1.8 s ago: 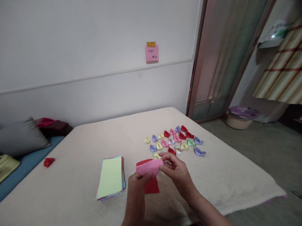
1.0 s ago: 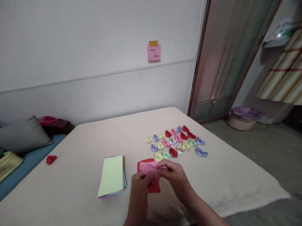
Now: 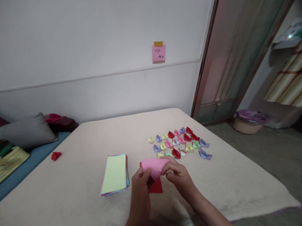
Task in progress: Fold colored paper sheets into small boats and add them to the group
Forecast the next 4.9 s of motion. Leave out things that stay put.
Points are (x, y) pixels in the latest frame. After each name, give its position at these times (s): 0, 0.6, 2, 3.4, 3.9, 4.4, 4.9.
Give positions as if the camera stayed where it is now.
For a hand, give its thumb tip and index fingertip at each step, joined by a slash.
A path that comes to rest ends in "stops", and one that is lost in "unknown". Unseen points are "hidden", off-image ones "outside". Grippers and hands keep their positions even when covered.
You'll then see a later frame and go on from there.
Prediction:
left hand: (152, 167)/(155, 170) (154, 168)/(154, 166) (153, 167)/(152, 174) (150, 168)/(149, 164) (149, 168)/(150, 165) (150, 169)/(152, 165) (150, 166)/(151, 172)
right hand: (166, 174)/(163, 175) (159, 168)/(160, 170) (161, 175)/(161, 168) (158, 174)/(152, 171) (156, 175)/(150, 172) (156, 174)/(150, 173) (155, 177)/(148, 177)

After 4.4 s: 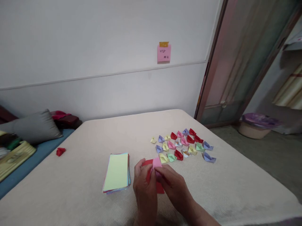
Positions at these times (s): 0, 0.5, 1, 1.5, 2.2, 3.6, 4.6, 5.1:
pink folded paper sheet: (157, 166) (155, 169) (156, 170) (158, 177) (159, 177) hidden (158, 170) (159, 170)
left hand: (152, 169)/(154, 165) (153, 166)/(154, 172) (155, 168)/(153, 173) (155, 168)/(150, 172) (154, 165)/(151, 176) unknown
right hand: (159, 174)/(153, 173) (157, 177)/(151, 177) (161, 180)/(155, 177) (164, 184)/(159, 178) (165, 183)/(161, 177) (169, 165)/(170, 156) (170, 162)/(169, 160) (165, 165)/(170, 174)

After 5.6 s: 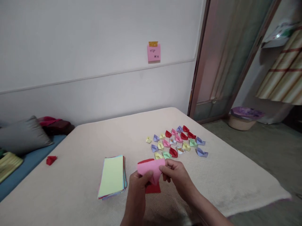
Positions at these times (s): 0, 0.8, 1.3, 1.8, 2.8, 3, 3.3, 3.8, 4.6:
left hand: (152, 169)/(152, 169) (147, 169)/(147, 168) (147, 170)/(147, 166) (156, 172)/(154, 167) (153, 171)/(153, 170) (154, 169)/(155, 170) (152, 169)/(155, 172) (148, 168)/(152, 169) (152, 168)/(154, 174)
right hand: (159, 166)/(165, 173) (163, 161)/(163, 166) (152, 179)/(152, 172) (158, 172)/(160, 172) (158, 172)/(154, 167) (157, 171)/(153, 167) (156, 172)/(152, 169) (158, 172)/(153, 171) (160, 167)/(158, 166)

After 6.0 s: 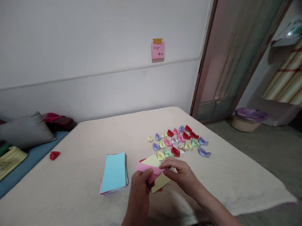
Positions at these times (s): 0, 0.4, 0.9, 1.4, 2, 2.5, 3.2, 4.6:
left hand: (154, 167)/(156, 169) (151, 166)/(152, 168) (152, 166)/(153, 168) (155, 169)/(156, 171) (149, 165)/(152, 166) (154, 167)/(156, 172) (156, 167)/(158, 170) (162, 173)/(162, 178)
right hand: (164, 170)/(160, 170) (166, 172)/(160, 164) (162, 170)/(160, 166) (161, 169)/(158, 171) (163, 172)/(160, 164) (161, 168)/(160, 171) (159, 165)/(163, 171) (161, 171)/(163, 171)

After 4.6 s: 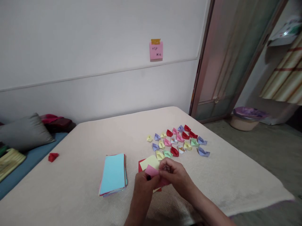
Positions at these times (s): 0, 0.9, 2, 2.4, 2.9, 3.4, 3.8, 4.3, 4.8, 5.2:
pink folded paper sheet: (154, 174) (153, 170) (152, 168) (151, 169) (150, 171) (151, 173) (153, 176) (154, 178) (156, 180) (157, 181)
left hand: (161, 174)/(161, 178) (153, 169)/(151, 165) (150, 168)/(149, 166) (147, 167)/(147, 166) (149, 167)/(150, 171) (147, 166)/(150, 169) (148, 166)/(150, 169) (148, 166)/(151, 171) (151, 166)/(150, 170) (151, 167)/(150, 175)
right hand: (160, 171)/(162, 172) (154, 170)/(154, 175) (153, 169)/(151, 175) (152, 170)/(152, 176) (151, 171)/(150, 176) (151, 172)/(149, 178) (152, 171)/(148, 169) (152, 173)/(149, 173) (153, 173)/(153, 173) (153, 176)/(154, 175)

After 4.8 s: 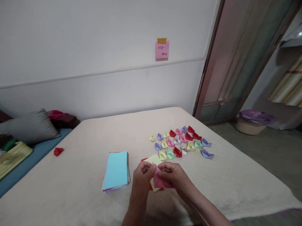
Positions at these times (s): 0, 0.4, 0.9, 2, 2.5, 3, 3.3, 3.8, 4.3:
pink folded paper sheet: (159, 178) (160, 180) (163, 178) (162, 181) (161, 182) (159, 174) (158, 170) stops
left hand: (155, 165)/(153, 169) (154, 165)/(153, 174) (154, 165)/(156, 169) (160, 170)/(156, 174) (154, 163)/(152, 176) (158, 167)/(156, 175) (156, 164)/(156, 174) stops
right hand: (157, 171)/(156, 171) (157, 174)/(157, 174) (162, 174)/(161, 172) (159, 175)/(162, 170) (158, 176)/(161, 171) (160, 172)/(163, 166) (161, 173)/(165, 170) (163, 172)/(163, 170) (164, 171)/(165, 172)

